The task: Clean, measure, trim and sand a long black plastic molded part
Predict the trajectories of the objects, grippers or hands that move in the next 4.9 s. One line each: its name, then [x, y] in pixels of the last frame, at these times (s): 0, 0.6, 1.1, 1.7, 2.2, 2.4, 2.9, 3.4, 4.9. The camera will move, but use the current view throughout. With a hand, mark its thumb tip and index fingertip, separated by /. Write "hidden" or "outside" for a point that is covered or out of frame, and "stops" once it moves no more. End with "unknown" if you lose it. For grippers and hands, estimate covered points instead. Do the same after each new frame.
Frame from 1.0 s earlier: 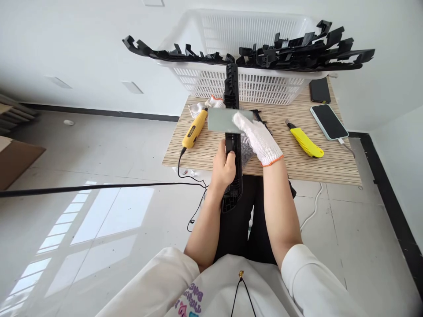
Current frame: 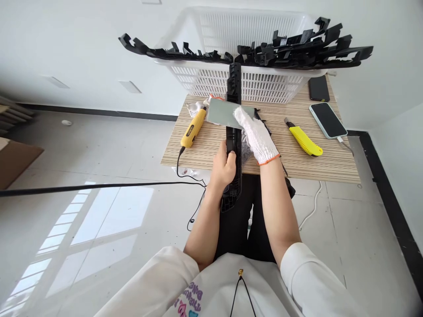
long black plastic molded part: [234, 136] [230, 137] [231, 137] [231, 135] [225, 120] [222, 118] [224, 118] [222, 121] [226, 122]
green and white sanding block: hidden [228, 125] [225, 128] [225, 120] [246, 111] [256, 107] [232, 125] [231, 128] [234, 120]
left hand: [231, 151]/[234, 147] [229, 151]/[233, 147] [230, 151]/[233, 146] [236, 150]/[236, 148] [238, 147]/[235, 147] [232, 143]/[231, 145] [233, 144]/[232, 148] [235, 146]/[234, 139] [241, 150]/[236, 141]

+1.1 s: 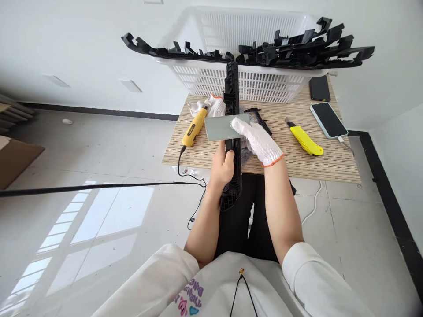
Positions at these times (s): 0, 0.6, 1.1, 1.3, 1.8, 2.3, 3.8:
long black plastic molded part: [233, 136] [233, 134] [227, 118] [224, 117] [226, 117] [224, 119] [228, 121]
green and white sanding block: [227, 127] [227, 119] [248, 110] [258, 107] [234, 124] [233, 127] [236, 119]
left hand: [232, 150]/[235, 145] [237, 149]/[237, 147] [240, 146]/[236, 146] [234, 142]/[232, 144] [235, 143]/[233, 147] [237, 145]/[236, 138] [243, 149]/[238, 140]

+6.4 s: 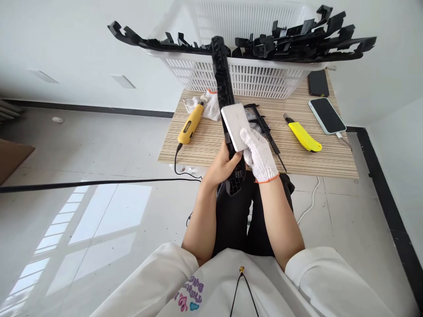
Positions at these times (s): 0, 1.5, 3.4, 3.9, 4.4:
long black plastic molded part: [228, 116] [234, 115] [240, 117] [234, 117] [237, 118]
green and white sanding block: [237, 127] [243, 127] [249, 121] [242, 129] [247, 128]
left hand: [245, 152]/[242, 136] [246, 152]/[245, 134] [245, 155]/[246, 144] [245, 156]/[246, 141] [243, 155]/[242, 142]

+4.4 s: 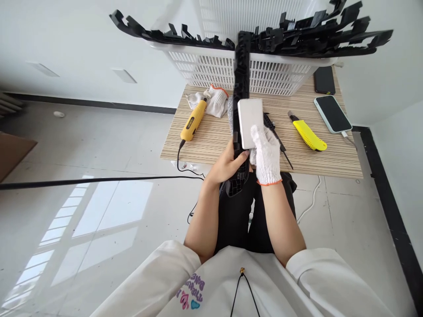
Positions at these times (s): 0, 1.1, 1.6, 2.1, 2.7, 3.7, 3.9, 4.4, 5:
green and white sanding block: [252, 123] [247, 127] [256, 120] [245, 122] [244, 126] [245, 120] [247, 125] [254, 117] [242, 127]
left hand: [247, 151]/[246, 139] [247, 150]/[245, 140] [249, 152]/[249, 147] unknown

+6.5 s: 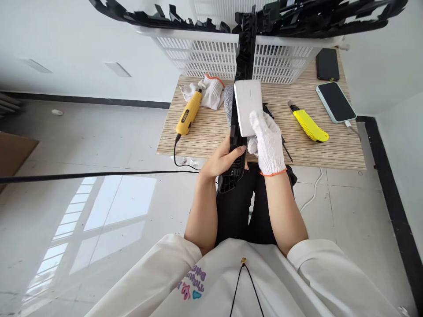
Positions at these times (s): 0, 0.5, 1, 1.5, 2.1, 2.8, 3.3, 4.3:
long black plastic molded part: [241, 100] [239, 98] [240, 95] [248, 69] [232, 67] [227, 62] [226, 61] [234, 67]
green and white sanding block: [249, 107] [246, 104] [237, 112] [254, 93] [277, 103] [262, 112] [232, 116] [231, 121]
left hand: [246, 145]/[244, 141] [245, 145]/[241, 142] [247, 148]/[251, 143] [245, 161]/[248, 131] [240, 144]/[231, 110] [241, 140]/[235, 116] [245, 141]/[241, 133] [247, 143]/[241, 138]
right hand: [248, 109]/[247, 121] [246, 108]/[246, 118] [245, 124]/[237, 118] [256, 104]/[252, 99] [270, 113]/[270, 102] [269, 115]/[268, 97] [237, 116]/[235, 106] [241, 117]/[240, 111]

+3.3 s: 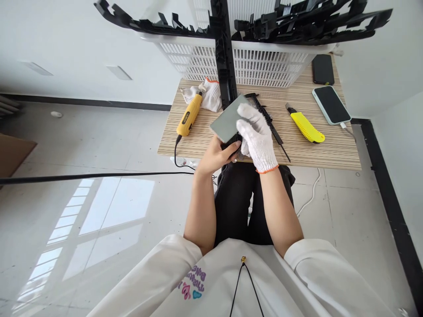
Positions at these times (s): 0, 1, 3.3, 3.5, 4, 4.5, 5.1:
long black plastic molded part: [226, 68] [234, 73] [230, 74] [230, 73] [232, 74] [232, 74] [236, 75]
left hand: [244, 142]/[240, 135] [246, 144]/[240, 139] [246, 142]/[241, 134] [245, 141]/[240, 135] [247, 142]/[239, 145] [247, 142]/[241, 143] [247, 143]/[241, 135]
right hand: [237, 119]/[235, 109] [240, 120]/[240, 114] [244, 117]/[244, 112] [242, 117]/[242, 113] [243, 120]/[243, 114] [245, 121]/[245, 113] [247, 119]/[248, 113]

